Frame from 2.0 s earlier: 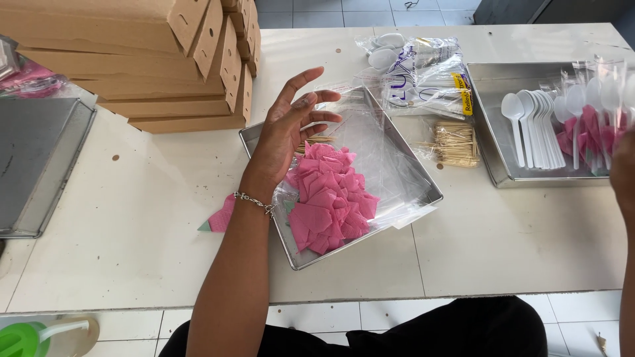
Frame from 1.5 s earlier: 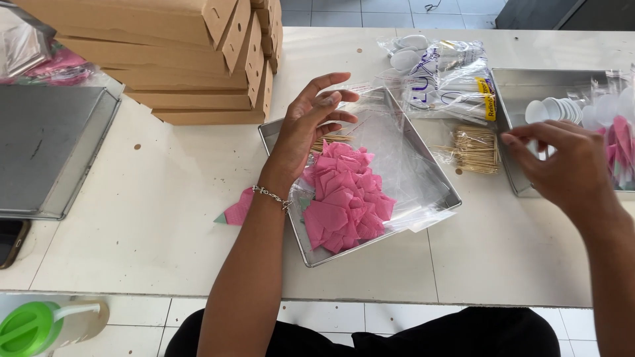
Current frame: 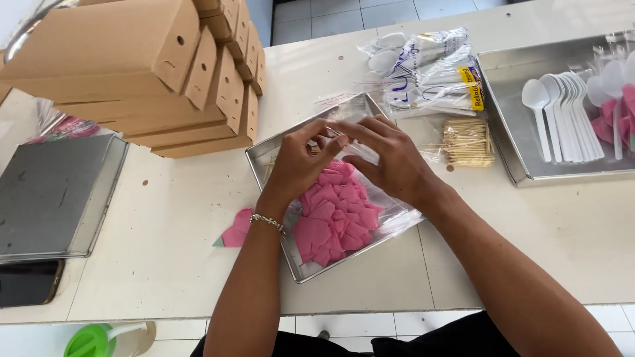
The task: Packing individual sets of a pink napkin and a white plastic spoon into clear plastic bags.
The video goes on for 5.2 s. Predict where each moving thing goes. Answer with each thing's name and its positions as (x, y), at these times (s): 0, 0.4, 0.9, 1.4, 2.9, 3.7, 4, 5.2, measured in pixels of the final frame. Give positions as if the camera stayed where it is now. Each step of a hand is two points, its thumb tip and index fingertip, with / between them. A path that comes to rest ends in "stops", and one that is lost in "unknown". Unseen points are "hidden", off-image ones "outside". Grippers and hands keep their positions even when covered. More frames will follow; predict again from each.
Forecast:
clear plastic bag: (335, 134) (344, 129) (356, 129) (358, 107) (291, 132) (297, 180) (298, 178) (305, 196)
folded pink napkin: (312, 235) (312, 235) (312, 235) (312, 235) (312, 235) (309, 237) (313, 232) (384, 107)
left hand: (344, 138)/(347, 124) (332, 134)/(336, 107) (351, 155)/(352, 142) (322, 126)/(323, 109) (268, 105)/(280, 108) (291, 117)/(300, 116) (291, 118)/(299, 116) (323, 148)/(325, 150)
right hand: (342, 156)/(328, 122) (356, 135)/(359, 99) (380, 110)/(377, 103) (392, 101)/(399, 89) (369, 130)/(328, 188) (300, 255)/(307, 224) (307, 241)/(301, 213) (388, 102)/(382, 100)

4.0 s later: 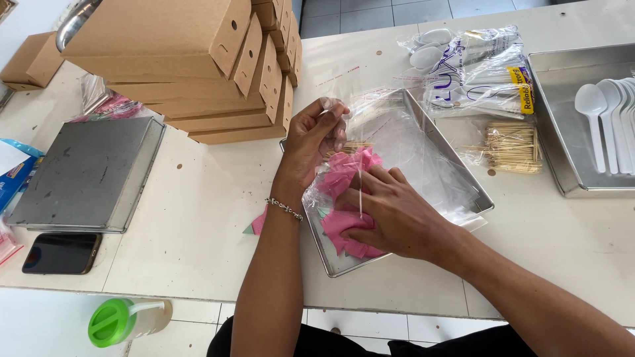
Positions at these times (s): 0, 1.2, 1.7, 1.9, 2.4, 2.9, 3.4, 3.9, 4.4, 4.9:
clear plastic bag: (337, 171) (345, 189) (347, 188) (351, 186) (354, 188) (358, 187) (355, 187) (358, 184) (364, 177) (373, 129)
folded pink napkin: (343, 226) (430, 105) (442, 98) (453, 99) (428, 133) (408, 144) (395, 147) (390, 151) (404, 156) (411, 127)
left hand: (337, 108)/(345, 107) (369, 141)/(369, 144) (372, 150)/(367, 156) (372, 157)/(369, 159) (377, 161)/(371, 167) (381, 160)/(380, 174) (377, 155)/(382, 155) (376, 153)/(381, 152) (369, 136)/(384, 147) (376, 144)/(376, 128)
right hand: (342, 234)/(339, 205) (441, 99)/(434, 97) (445, 103)/(444, 95) (457, 99)/(455, 98) (425, 135)/(419, 128) (414, 141)/(413, 121) (408, 141)/(402, 127) (404, 151)/(396, 131) (411, 149)/(402, 138) (421, 115)/(431, 115)

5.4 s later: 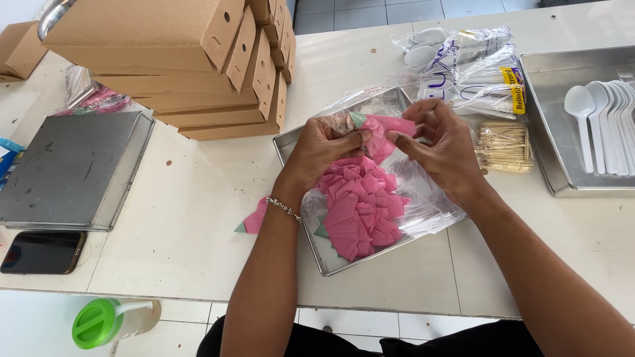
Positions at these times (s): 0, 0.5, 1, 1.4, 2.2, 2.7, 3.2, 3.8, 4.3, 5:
clear plastic bag: (362, 129) (362, 119) (360, 120) (358, 119) (357, 115) (358, 115) (359, 116) (342, 106) (340, 104) (345, 106)
folded pink napkin: (381, 132) (370, 118) (366, 125) (360, 122) (359, 119) (345, 113) (344, 111) (311, 96) stops
wooden toothpick: hidden hidden hidden hidden hidden hidden hidden hidden (364, 144) (421, 116)
left hand: (368, 136)/(369, 136) (356, 122)/(356, 118) (364, 130)/(364, 133) (366, 133)/(362, 129) (358, 120)/(363, 122) (359, 121)/(370, 130) (362, 120)/(376, 113) (330, 100)/(341, 87) stops
right hand: (391, 137)/(405, 117) (388, 134)/(379, 125) (379, 157)/(368, 131) (378, 157)/(365, 123) (373, 160)/(358, 126) (372, 159)/(362, 128) (375, 159)/(361, 126) (403, 137)/(394, 133) (383, 162)/(373, 154) (426, 113)/(434, 94)

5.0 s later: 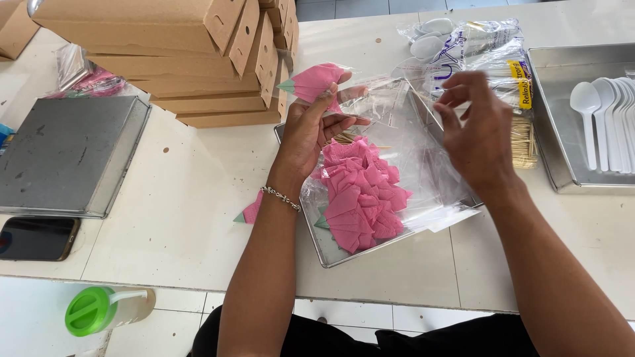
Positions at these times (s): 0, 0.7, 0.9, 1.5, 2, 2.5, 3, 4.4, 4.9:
clear plastic bag: (352, 94) (363, 104) (363, 103) (362, 100) (366, 102) (370, 102) (378, 91) (372, 91) (371, 94)
folded pink napkin: (314, 82) (334, 96) (330, 95) (329, 93) (336, 96) (340, 96) (340, 84) stops
white plastic spoon: (586, 112) (586, 112) (586, 112) (586, 112) (586, 112) (586, 112) hidden (579, 65) (472, 93)
wooden toothpick: (429, 107) (380, 119) (373, 122) (367, 117) (363, 122) (367, 123) hidden hidden hidden
left hand: (338, 87)/(347, 80) (363, 102)/(377, 95) (357, 98)/(373, 89) (350, 93)/(370, 90) (360, 100)/(379, 96) (366, 105)/(387, 100) (350, 94)/(352, 111) (350, 97)/(357, 109) (349, 96)/(364, 101)
right hand: (434, 105)/(444, 84) (403, 113)/(428, 95) (396, 119)/(400, 119) (398, 126)/(390, 115) (393, 136)/(377, 116) (390, 136)/(380, 122) (582, 63)/(581, 52) (567, 48)/(576, 45) (473, 89)/(481, 77)

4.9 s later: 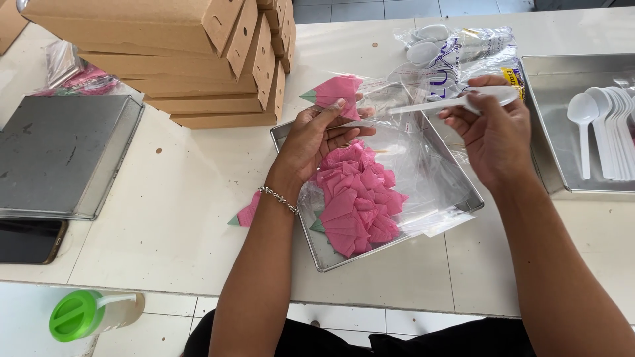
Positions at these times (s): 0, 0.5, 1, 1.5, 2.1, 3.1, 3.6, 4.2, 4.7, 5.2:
clear plastic bag: (367, 99) (364, 100) (368, 100) (371, 106) (370, 104) (400, 80) (426, 91) outside outside outside
folded pink napkin: (335, 93) (332, 91) (336, 91) (341, 93) (344, 90) (372, 88) (395, 105) outside outside outside
white plastic spoon: (466, 100) (414, 101) (420, 103) (387, 116) (371, 112) (406, 88) (428, 97) outside outside hidden
left hand: (345, 101)/(360, 106) (341, 99)/(349, 109) (346, 100)/(356, 110) (351, 102)/(359, 111) (352, 103)/(357, 117) (355, 111)/(350, 106) (382, 137)/(380, 115) (350, 99)/(356, 86) stops
right hand: (467, 96)/(475, 85) (451, 110)/(444, 71) (443, 105)/(441, 94) (422, 114)/(425, 107) (405, 122)/(413, 114) (443, 96)/(519, 55) (420, 116)/(414, 115) outside outside unknown

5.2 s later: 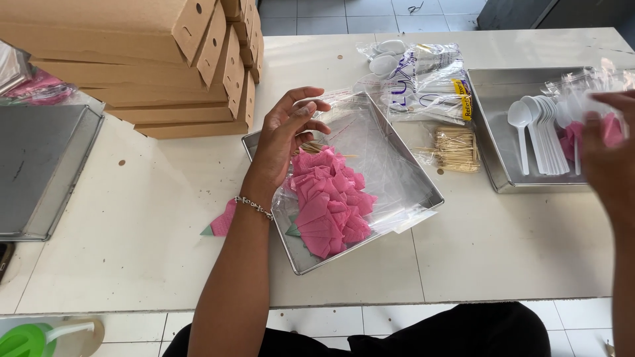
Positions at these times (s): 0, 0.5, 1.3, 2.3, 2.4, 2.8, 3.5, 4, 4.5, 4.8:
clear plastic bag: hidden (361, 130) (438, 82) (360, 115) (361, 113) (347, 129) (338, 163) (336, 163) (337, 163) (334, 168)
left hand: (314, 106)/(319, 96) (302, 115)/(310, 110) (308, 116)/(316, 118) (343, 129)/(347, 123) (347, 131)/(349, 128) (342, 128)/(342, 133) (344, 140)/(342, 142) (345, 140)/(340, 141) (348, 141)/(341, 139) (348, 147)/(347, 145)

